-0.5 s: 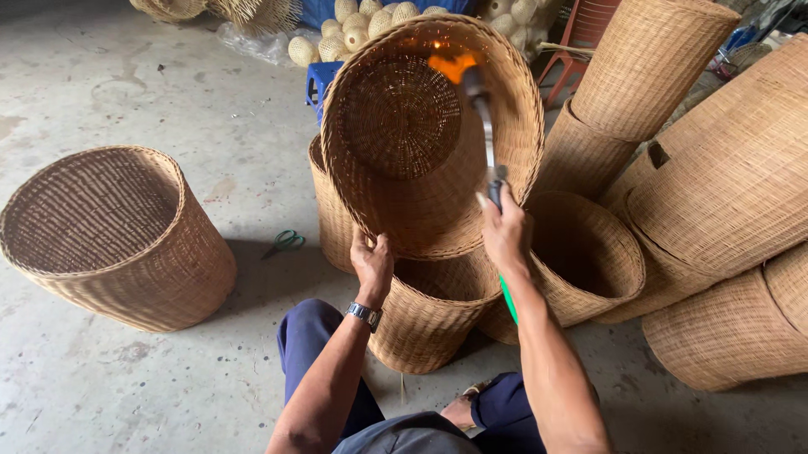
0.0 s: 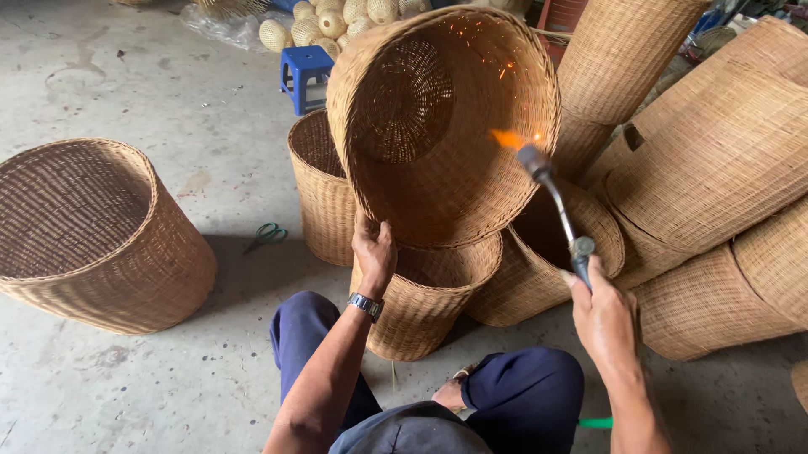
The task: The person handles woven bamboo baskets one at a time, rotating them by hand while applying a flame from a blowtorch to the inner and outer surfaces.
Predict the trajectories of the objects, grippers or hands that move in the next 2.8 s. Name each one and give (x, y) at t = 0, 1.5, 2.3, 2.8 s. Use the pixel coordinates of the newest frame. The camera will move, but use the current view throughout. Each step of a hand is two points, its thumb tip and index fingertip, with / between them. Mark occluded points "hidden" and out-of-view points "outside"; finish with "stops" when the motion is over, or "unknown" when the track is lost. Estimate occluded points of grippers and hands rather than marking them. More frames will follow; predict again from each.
woven bamboo basket: (442, 126) (468, 174) (433, 152) (440, 157)
gas blowtorch with green hose: (564, 217) (503, 247) (531, 242) (510, 229)
left hand: (385, 218)/(368, 191) (365, 230)/(353, 199) (367, 237)/(359, 217) (377, 246)/(365, 228)
right hand: (569, 279)/(580, 257) (526, 266)/(534, 266) (569, 272)/(576, 265) (526, 273)/(531, 260)

